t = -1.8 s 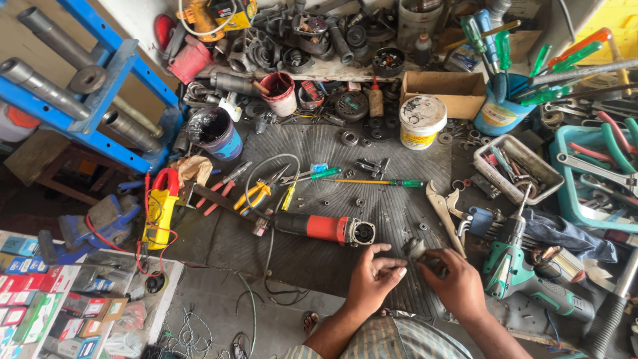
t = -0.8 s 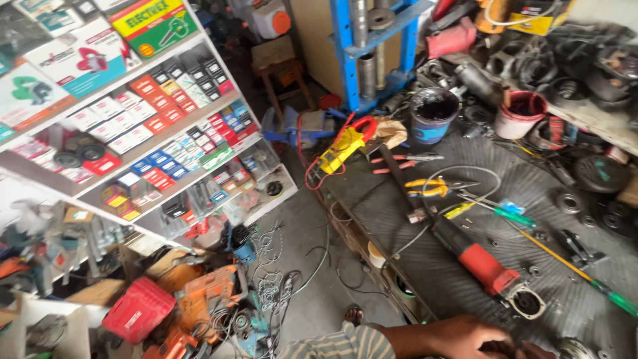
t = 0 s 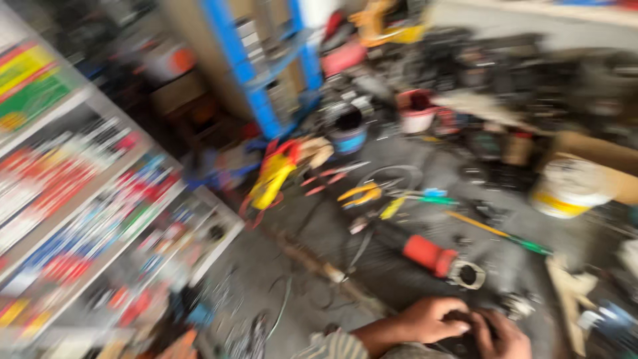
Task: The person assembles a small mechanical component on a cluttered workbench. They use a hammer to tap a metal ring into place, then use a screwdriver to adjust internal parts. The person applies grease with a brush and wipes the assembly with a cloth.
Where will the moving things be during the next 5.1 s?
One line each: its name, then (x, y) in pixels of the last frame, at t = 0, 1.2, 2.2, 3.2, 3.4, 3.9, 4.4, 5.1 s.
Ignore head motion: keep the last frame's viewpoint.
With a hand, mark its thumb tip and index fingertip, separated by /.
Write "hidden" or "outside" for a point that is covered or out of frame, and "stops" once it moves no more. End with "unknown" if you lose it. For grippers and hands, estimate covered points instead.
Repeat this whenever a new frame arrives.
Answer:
left hand: (470, 329)/(471, 319) (417, 288)/(423, 278) (454, 281)/(464, 255) (447, 268)/(455, 257) (448, 267)/(456, 257) (447, 268)/(456, 256) (452, 266)/(457, 250) (449, 106)/(389, 82)
right hand: (469, 304)/(472, 295) (462, 292)/(476, 288) (462, 297)/(480, 286) (455, 298)/(463, 299) (454, 298)/(462, 300) (460, 295)/(478, 283) (462, 299)/(478, 285) (462, 295)/(487, 283)

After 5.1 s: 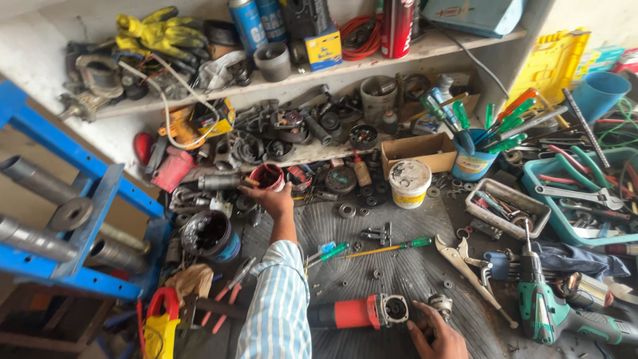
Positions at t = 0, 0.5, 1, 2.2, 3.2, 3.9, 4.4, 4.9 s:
red and white grease cup with stick: (267, 181) (267, 181) (362, 231) (448, 291) (454, 292) (433, 288) (428, 276) (424, 271)
left hand: (291, 172)/(225, 181) (285, 166)/(225, 175) (377, 261)/(315, 210) outside/(435, 285) outside/(431, 302) (407, 343)/(404, 293) (383, 328)/(391, 303) outside/(388, 316)
right hand: (407, 325)/(415, 297) (403, 323)/(413, 296) (424, 330)/(434, 301) (443, 302)/(480, 277) (434, 315)/(480, 270) (420, 315)/(452, 262) (417, 299)/(441, 254) (414, 293)/(438, 250)

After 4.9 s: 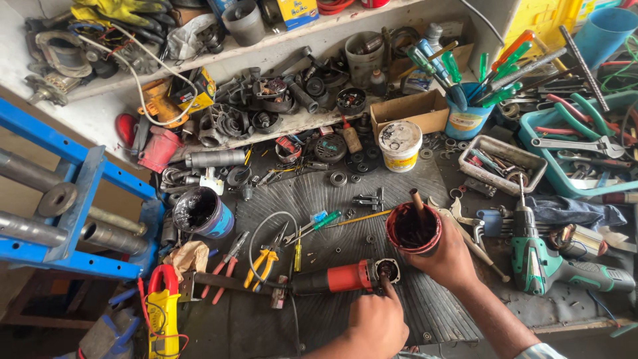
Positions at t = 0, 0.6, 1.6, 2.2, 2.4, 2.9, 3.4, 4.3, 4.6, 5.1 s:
red and white grease cup with stick: (415, 230) (420, 232) (400, 219) (299, 184) stops
blue-grey cloth: (573, 212) (573, 212) (573, 212) (573, 212) (573, 212) (573, 212) (555, 204) (477, 256) (532, 256) (469, 242)
left hand: (397, 324)/(380, 276) (386, 317)/(380, 270) (405, 327)/(387, 273) (279, 300)/(272, 283) (197, 259)/(178, 248) (269, 265)/(245, 247) (380, 290)/(372, 266) (448, 248)/(477, 242) (527, 301)/(540, 279) (474, 287)/(475, 246)
right hand: (404, 252)/(427, 208) (408, 255)/(429, 209) (390, 245)/(406, 198) (299, 205)/(300, 164) (313, 196)/(324, 157) (451, 274)/(465, 256) (561, 194)/(574, 181) (505, 255)/(490, 236) (588, 231)/(527, 236) (475, 241)/(469, 235)

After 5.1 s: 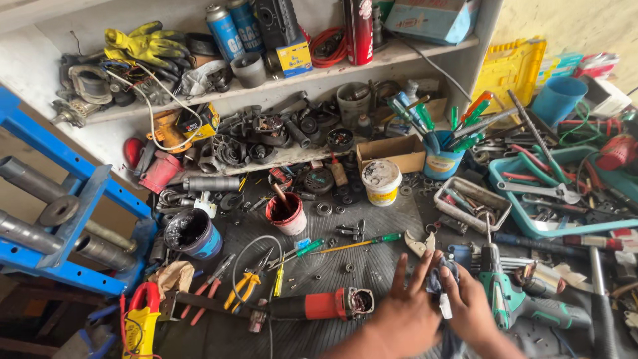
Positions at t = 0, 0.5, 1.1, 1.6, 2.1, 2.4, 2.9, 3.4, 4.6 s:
metal gear and spindle assembly: (405, 296) (405, 296) (405, 296) (410, 287) (403, 295) (368, 301) (360, 301) stops
blue-grey cloth: (443, 279) (499, 225) (502, 242) stops
left hand: (438, 320)/(440, 280) (331, 269)/(344, 226) (374, 349)/(356, 304) (362, 334)/(355, 301) (331, 295)/(321, 264) (333, 289)/(323, 261) (330, 291)/(319, 262) (334, 294)/(322, 263) (348, 324)/(335, 265)
right hand: (442, 276)/(439, 271) (443, 260)/(461, 228) (420, 304)/(397, 286) (415, 310)/(400, 275) (399, 308)/(398, 280) (372, 317)/(370, 288) (362, 316)/(356, 285) stops

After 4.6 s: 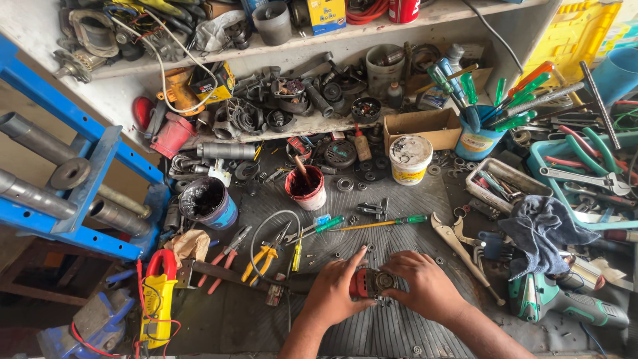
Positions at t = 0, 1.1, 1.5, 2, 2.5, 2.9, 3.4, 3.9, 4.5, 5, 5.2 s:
metal gear and spindle assembly: (384, 281) (383, 283) (385, 284) (385, 282) (384, 282) (384, 282) (385, 282) (384, 281) (372, 282) stops
left hand: (374, 307)/(363, 247) (374, 307)/(358, 243) (378, 308)/(365, 246) (386, 298)/(371, 238) (385, 298)/(367, 240) (385, 294)/(367, 237) (385, 299)/(367, 239) (384, 295)/(364, 237) stops
right hand: (386, 298)/(381, 266) (384, 298)/(380, 270) (384, 300)/(384, 268) (383, 291)/(384, 277) (391, 309)/(384, 263) (389, 301)/(389, 272) (391, 304)/(387, 268) (381, 291)/(389, 272) (381, 290)/(386, 279) (380, 289)/(386, 273) (378, 286)/(394, 278)

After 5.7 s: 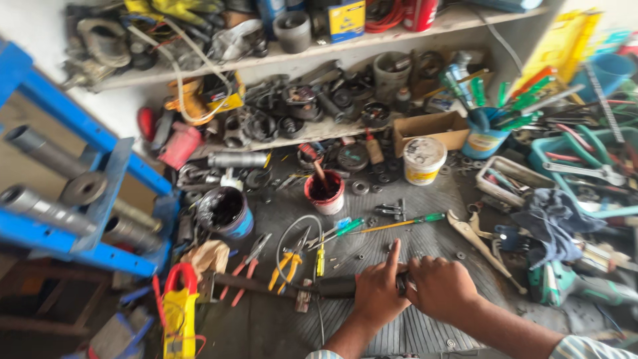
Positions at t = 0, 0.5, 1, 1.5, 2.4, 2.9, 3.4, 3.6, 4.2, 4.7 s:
metal gear and spindle assembly: (404, 283) (405, 285) (416, 279) (416, 279) (416, 279) (416, 279) (416, 279) (416, 279) (416, 279) hidden
blue-grey cloth: (554, 223) (554, 223) (549, 214) (411, 307) (404, 291) (406, 291) (442, 294) (448, 295) (547, 310) (435, 253)
left hand: (411, 288)/(395, 239) (415, 287)/(396, 243) (410, 291)/(381, 245) (409, 320)/(408, 307) (398, 304)/(400, 295) (408, 308)/(409, 300) (428, 335)/(428, 309) (430, 331)/(435, 311) (408, 307)/(442, 294) (432, 267)/(441, 235)
right hand: (411, 284)/(420, 275) (412, 292)/(423, 285) (532, 227)/(555, 215) outside/(426, 341) (414, 301)/(414, 263) (423, 301)/(414, 262) (465, 315)/(456, 280) (474, 293)/(454, 279) (622, 301)/(545, 286) (457, 265)/(456, 236)

